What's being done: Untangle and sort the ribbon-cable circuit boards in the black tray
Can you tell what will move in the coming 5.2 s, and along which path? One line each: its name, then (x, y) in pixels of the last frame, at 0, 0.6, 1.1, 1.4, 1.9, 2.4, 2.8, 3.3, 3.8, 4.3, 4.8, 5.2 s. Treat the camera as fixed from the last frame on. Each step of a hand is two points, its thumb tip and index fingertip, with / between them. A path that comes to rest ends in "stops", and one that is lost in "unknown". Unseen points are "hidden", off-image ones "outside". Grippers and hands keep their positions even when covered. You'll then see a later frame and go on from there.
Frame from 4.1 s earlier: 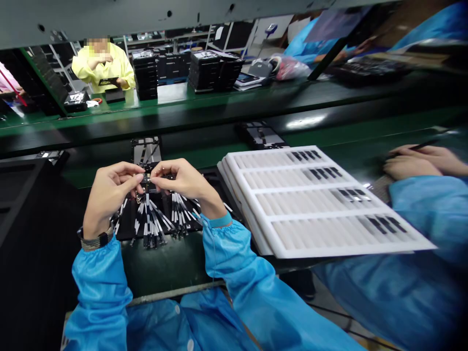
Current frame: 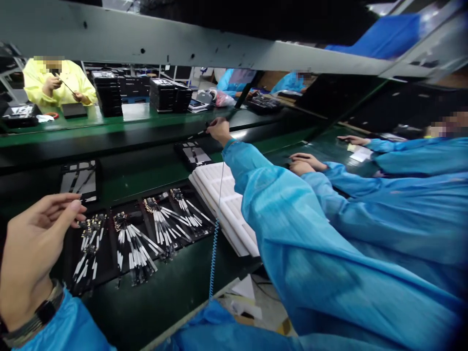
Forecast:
small circuit board with black ribbon cable: (204, 132) (189, 159) (177, 169) stops
small circuit board with black ribbon cable: hidden hidden hidden hidden hidden hidden (86, 229) (65, 223) (108, 220) (115, 213) stops
left hand: (83, 202)/(79, 198) (81, 205)/(77, 199) (74, 206)/(71, 201) (71, 208)/(68, 204) (97, 232)/(92, 226) (100, 222)/(92, 227) (91, 227)/(81, 226) (66, 221)/(60, 216) (109, 216)/(106, 215) (114, 212)/(112, 209) stops
right hand: (202, 129)/(204, 129) (198, 163)/(196, 155) (196, 162)/(198, 158) (196, 156)/(193, 154) (148, 162)/(147, 148) (148, 205)/(149, 190) (152, 200)/(146, 191) (141, 203)/(139, 199) (127, 211)/(128, 203) (124, 210)/(122, 208) (120, 215)/(120, 214) (119, 218)/(119, 219)

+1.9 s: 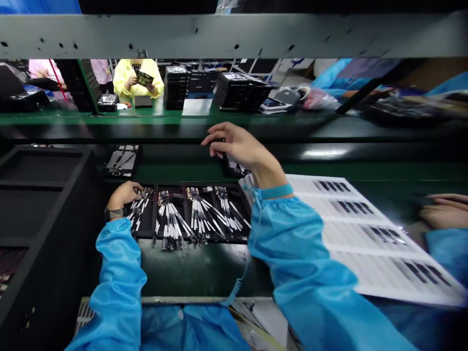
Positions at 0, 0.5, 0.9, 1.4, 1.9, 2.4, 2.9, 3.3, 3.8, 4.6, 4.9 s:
small circuit board with black ribbon cable: hidden hidden (141, 190) (136, 176) (169, 181) (172, 180) (170, 181) (170, 180) (172, 182) stops
left hand: (145, 198)/(142, 193) (148, 191)/(141, 193) (145, 190)/(138, 187) (138, 174)/(133, 171) (171, 178)/(167, 177) (173, 178)/(171, 176) (172, 177)/(168, 176) (172, 177)/(169, 176) (173, 180)/(171, 179) stops
right hand: (208, 147)/(210, 134) (200, 183)/(202, 172) (203, 181)/(198, 172) (193, 180)/(191, 176) (182, 181)/(183, 176) (179, 180)/(177, 179) (174, 183)/(173, 184) (173, 185)/(171, 187) (173, 185)/(174, 188) (175, 188)/(175, 187) (176, 186)/(176, 184)

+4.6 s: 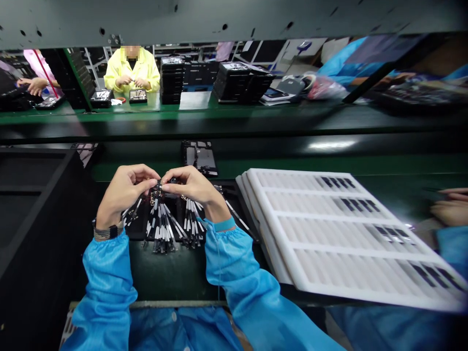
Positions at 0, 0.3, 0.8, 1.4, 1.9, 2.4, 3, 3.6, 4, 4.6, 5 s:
small circuit board with black ribbon cable: (159, 184) (161, 184) (159, 180) (158, 181) (194, 177) (224, 184) (224, 182) (220, 183) (217, 181) (222, 181) (218, 184)
left hand: (161, 183)/(159, 182) (162, 182)/(160, 180) (159, 176)/(156, 174) (158, 177)/(155, 174) (175, 182)/(173, 177) (165, 175)/(162, 174) (163, 173)/(159, 172) (163, 173)/(159, 172) (168, 175)/(165, 172) (183, 182)/(181, 178) (181, 180)/(179, 177)
right hand: (159, 191)/(162, 188) (161, 188)/(163, 186) (168, 182)/(165, 180) (165, 188)/(161, 187) (206, 176)/(206, 177) (233, 187)/(232, 188) (233, 180)/(230, 182) (231, 184)/(226, 183) (228, 178)/(222, 178) (235, 177)/(230, 178) (230, 182)/(225, 183)

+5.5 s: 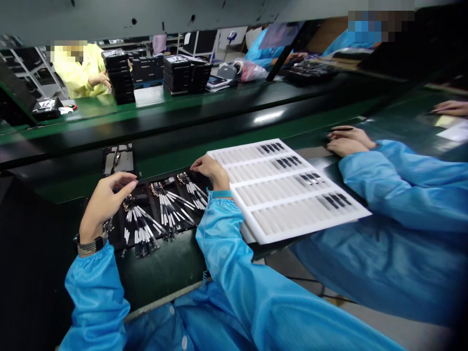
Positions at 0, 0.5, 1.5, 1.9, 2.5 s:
left hand: (137, 182)/(137, 179) (130, 182)/(130, 179) (114, 184)/(117, 180) (113, 185)/(115, 182) (94, 187)/(96, 186)
right hand: (195, 170)/(189, 171) (196, 180)/(191, 175) (195, 179)/(189, 178) (195, 180)/(189, 178) (194, 181)/(190, 182)

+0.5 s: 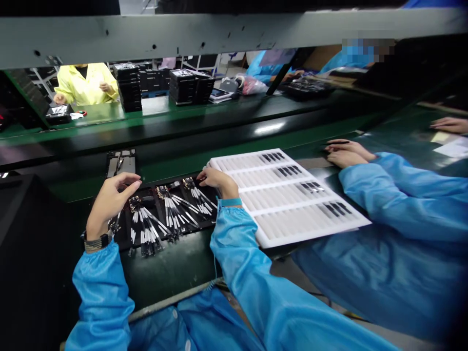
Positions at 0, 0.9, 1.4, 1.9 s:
left hand: (140, 182)/(139, 179) (125, 183)/(127, 180) (123, 184)/(125, 182) (104, 187)/(106, 185)

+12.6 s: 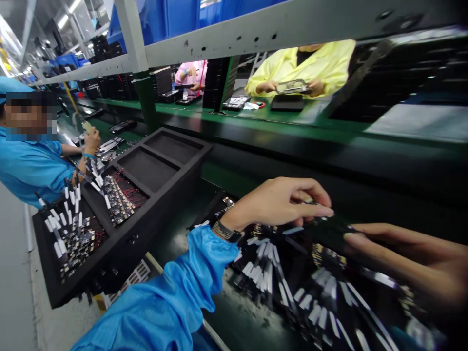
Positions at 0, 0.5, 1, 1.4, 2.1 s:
small circuit board with black ribbon cable: (333, 224) (377, 237) outside (447, 297) hidden
left hand: (327, 216)/(320, 208) (361, 222)/(355, 221) (433, 272)/(410, 267) (401, 237)/(379, 233) (254, 205)/(255, 204)

